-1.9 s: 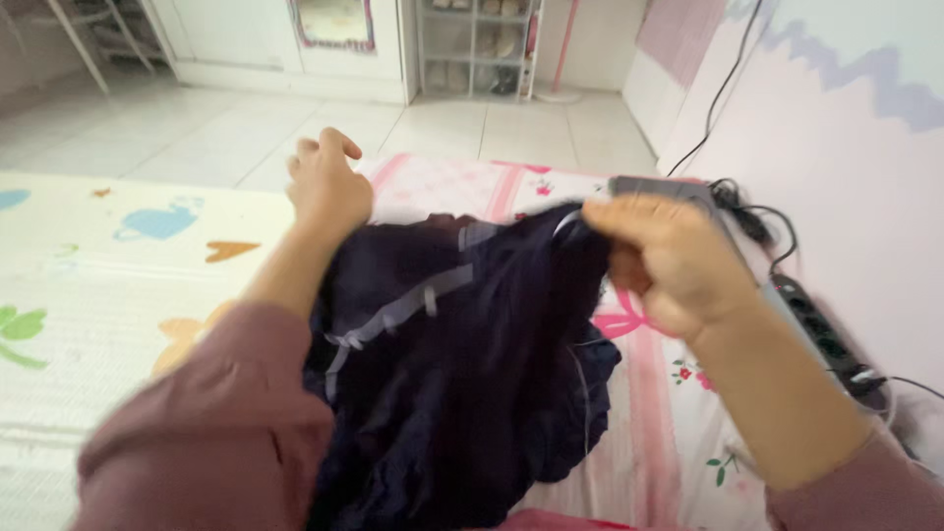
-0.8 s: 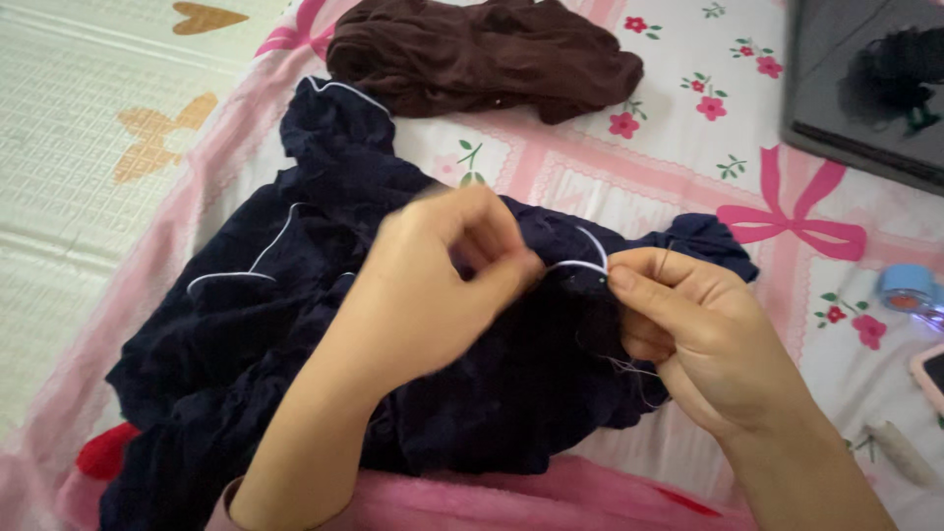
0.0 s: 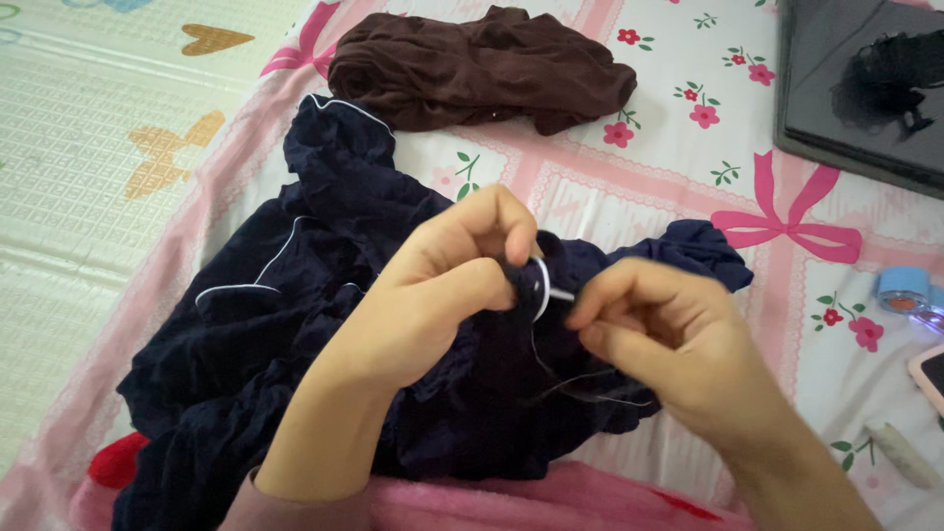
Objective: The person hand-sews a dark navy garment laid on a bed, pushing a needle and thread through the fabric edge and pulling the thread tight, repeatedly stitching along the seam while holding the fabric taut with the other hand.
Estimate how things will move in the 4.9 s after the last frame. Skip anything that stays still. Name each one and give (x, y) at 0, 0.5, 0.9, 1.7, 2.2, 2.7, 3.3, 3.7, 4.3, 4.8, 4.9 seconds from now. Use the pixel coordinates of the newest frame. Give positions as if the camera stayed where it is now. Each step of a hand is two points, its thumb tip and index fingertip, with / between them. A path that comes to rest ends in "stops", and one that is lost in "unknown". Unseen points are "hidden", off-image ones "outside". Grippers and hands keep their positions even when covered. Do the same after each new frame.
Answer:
sewing needle with thread: (597, 381) hidden hidden hidden hidden (630, 377) (599, 364) (595, 350) (598, 346) stops
left hand: (508, 289)/(513, 262) (547, 299)/(534, 274) (544, 374)/(543, 319) (523, 368)/(526, 319) (506, 398)/(513, 368) (508, 396)/(530, 355) (520, 365)/(527, 314) (527, 344)/(532, 288) (535, 344)/(535, 286) (536, 333)/(537, 283) (543, 331)/(544, 285)
right hand: (598, 332)/(590, 315) (598, 412)/(626, 396) (750, 495)/(783, 442) (629, 421)/(640, 382) (654, 394)/(635, 355) (760, 296)/(753, 258) (627, 383)/(613, 359) (627, 371)/(610, 347) (626, 366)/(616, 353) (619, 346)/(609, 326) (625, 350)/(610, 326)

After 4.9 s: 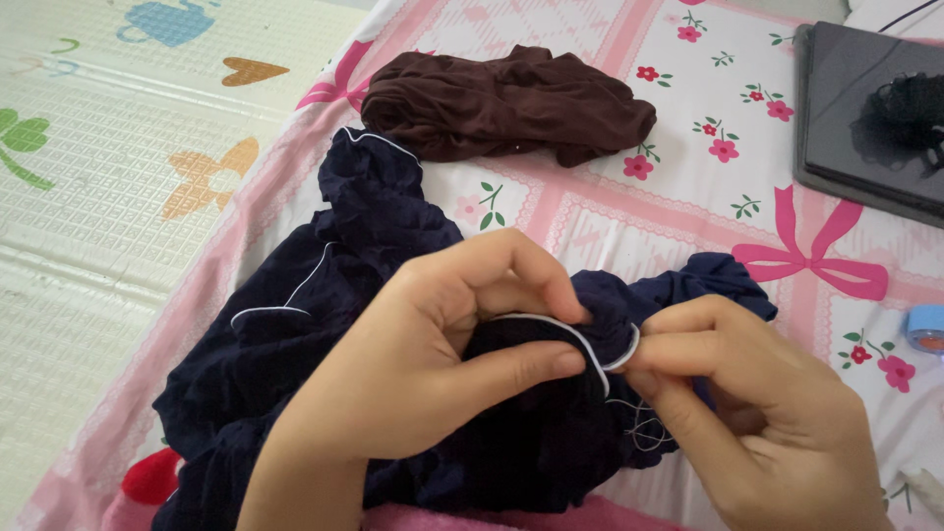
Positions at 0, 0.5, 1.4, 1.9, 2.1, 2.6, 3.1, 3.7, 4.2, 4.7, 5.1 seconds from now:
sewing needle with thread: (619, 372) (613, 357) (622, 348) (637, 348) (640, 353) (641, 357) (632, 348) (649, 356) (640, 353) (651, 353) (656, 364)
left hand: (570, 364)/(571, 318) (564, 355)/(568, 317) (581, 361)/(589, 326) (605, 370)/(599, 346) (607, 371)/(593, 344) (610, 358)/(609, 352) (609, 325)/(609, 327) (617, 339)/(617, 351) (616, 320)/(617, 328) (613, 342)/(620, 332) (618, 351)/(624, 356)
right hand: (649, 383)/(634, 359) (646, 367)/(636, 343) (650, 363)/(644, 364) (667, 365)/(652, 341) (675, 372)/(660, 350) (676, 374)/(664, 348) (656, 360)/(652, 340) (694, 379)/(677, 349) (651, 372)/(645, 362) (669, 376)/(662, 357) (694, 387)/(680, 358)

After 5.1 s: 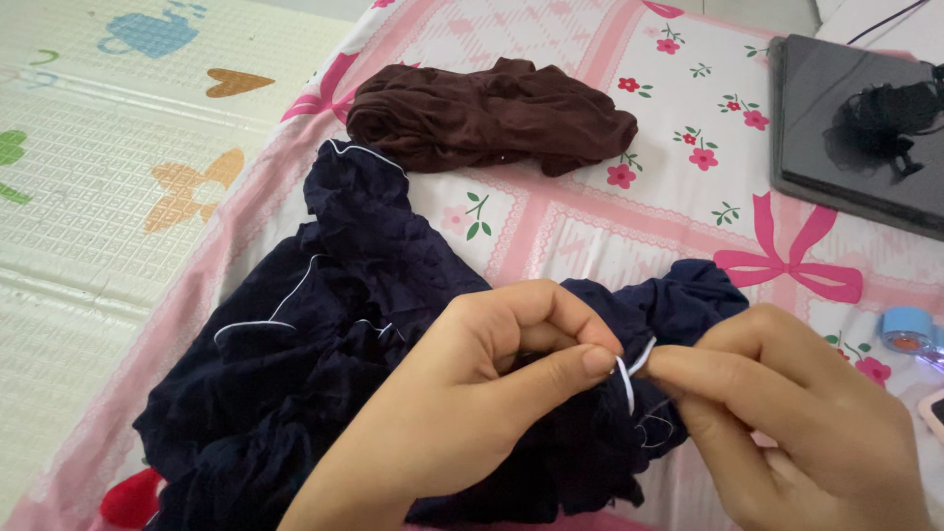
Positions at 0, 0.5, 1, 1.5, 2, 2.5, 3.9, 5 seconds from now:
navy garment with white piping: (410, 376) (409, 379) (408, 377) (409, 380) (412, 380) (410, 380) (435, 383) (416, 378)
sewing needle with thread: (642, 370) (627, 350) (626, 356) (605, 340) (592, 337) (584, 329) (730, 279) (644, 369)
left hand: (602, 360)/(609, 364) (596, 342)/(595, 343) (602, 344)/(600, 347) (587, 336)/(576, 337) (577, 350)/(555, 332) (568, 349)/(551, 337) (543, 320)/(524, 297) (598, 321)/(595, 284)
right hand: (679, 393)/(664, 364) (648, 361)/(638, 343) (653, 375)/(645, 355) (613, 361)/(605, 326) (610, 340)/(618, 332) (602, 335)/(602, 325) (747, 279)/(752, 274) (611, 377)/(607, 356)

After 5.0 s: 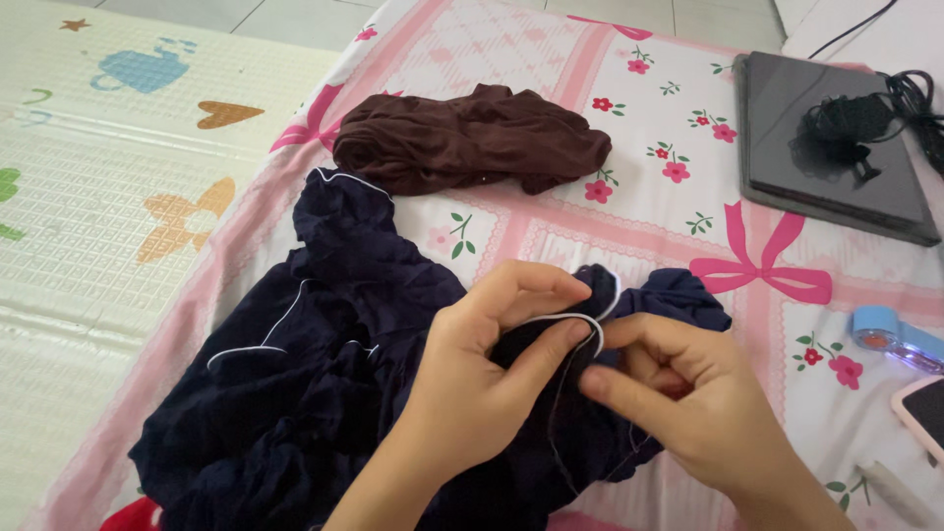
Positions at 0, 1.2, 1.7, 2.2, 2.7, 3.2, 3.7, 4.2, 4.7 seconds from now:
navy garment with white piping: (406, 395) (411, 397) (406, 405) (412, 394) (412, 393) (412, 393) (415, 399) (410, 399) (430, 393)
sewing needle with thread: (627, 376) (571, 432) (647, 406) hidden hidden hidden hidden hidden hidden
left hand: (577, 332)/(572, 297) (549, 354)/(561, 307) (552, 427)/(556, 406) (488, 485)/(519, 465) outside/(510, 521) outside (550, 444)/(573, 437) (555, 437)/(524, 456) (485, 328)/(489, 317)
right hand: (596, 386)/(592, 365) (550, 452)/(563, 441) (658, 375)/(672, 375) (567, 428)/(553, 397) (588, 430)/(589, 430) (569, 427)/(565, 436) (653, 487)/(638, 482) (646, 390)/(642, 366) (694, 321)/(684, 307)

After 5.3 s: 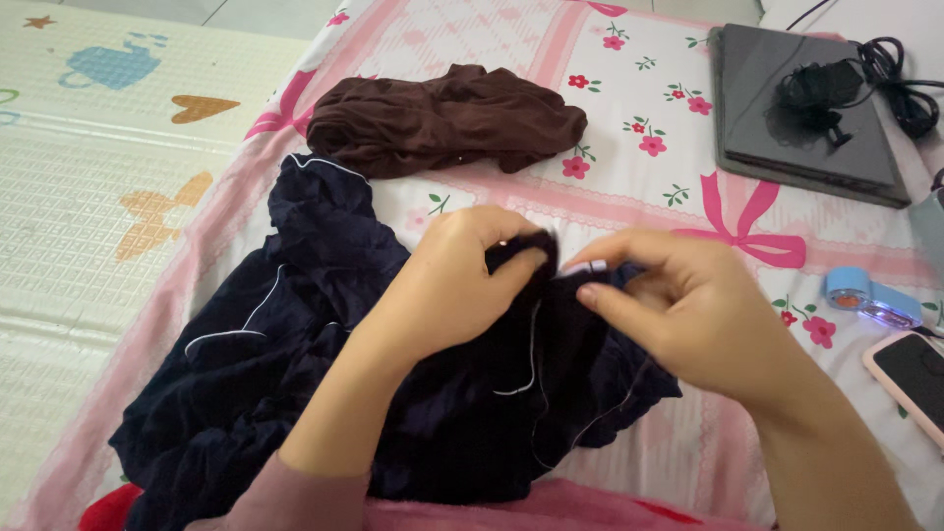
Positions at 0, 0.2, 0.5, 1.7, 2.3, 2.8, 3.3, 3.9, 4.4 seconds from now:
navy garment with white piping: (420, 372) (424, 371) (417, 371) (429, 369) (517, 317) (492, 353) (480, 372) (479, 375) (482, 366)
sewing needle with thread: (634, 361) (658, 347) (648, 395) (648, 380) hidden hidden hidden hidden hidden
left hand: (538, 259)/(537, 244) (562, 265)/(555, 253) (550, 217)/(510, 187) (606, 128)/(559, 130) outside/(709, 21) (410, 202)/(429, 192) (432, 264)/(438, 252) (499, 300)/(514, 286) (508, 294)/(513, 274)
right hand: (584, 297)/(580, 269) (625, 285)/(618, 262) (712, 298)/(677, 292) (605, 324)/(606, 306) (608, 301)/(603, 277) (632, 274)/(632, 240) (568, 311)/(584, 238) (546, 304)/(550, 283) (541, 295)/(543, 272)

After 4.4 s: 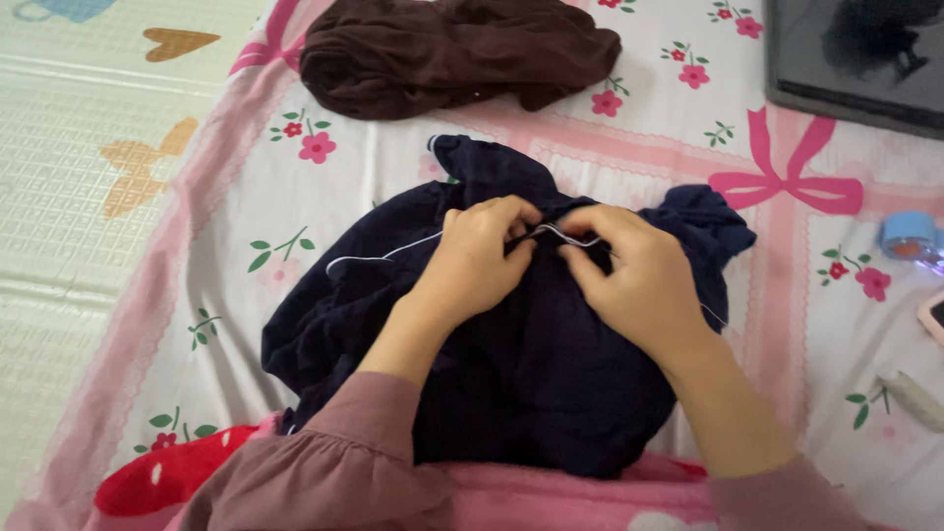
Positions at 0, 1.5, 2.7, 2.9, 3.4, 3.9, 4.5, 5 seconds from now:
sewing needle with thread: hidden (626, 254) (617, 258) (618, 257) (611, 263) (607, 264) (610, 263) (616, 259)
left hand: (528, 248)/(533, 226) (560, 271)/(549, 252) (486, 233)/(474, 259) (514, 233)/(496, 238) (503, 240)/(484, 228) (474, 236)/(487, 241) (528, 229)/(530, 233) (530, 220)/(506, 217)
right hand: (566, 249)/(569, 224) (591, 267)/(596, 260) (579, 257)/(570, 243) (580, 258)/(568, 245) (570, 264)/(559, 243) (567, 252)/(567, 245) (569, 256)/(567, 249) (573, 251)/(576, 244)

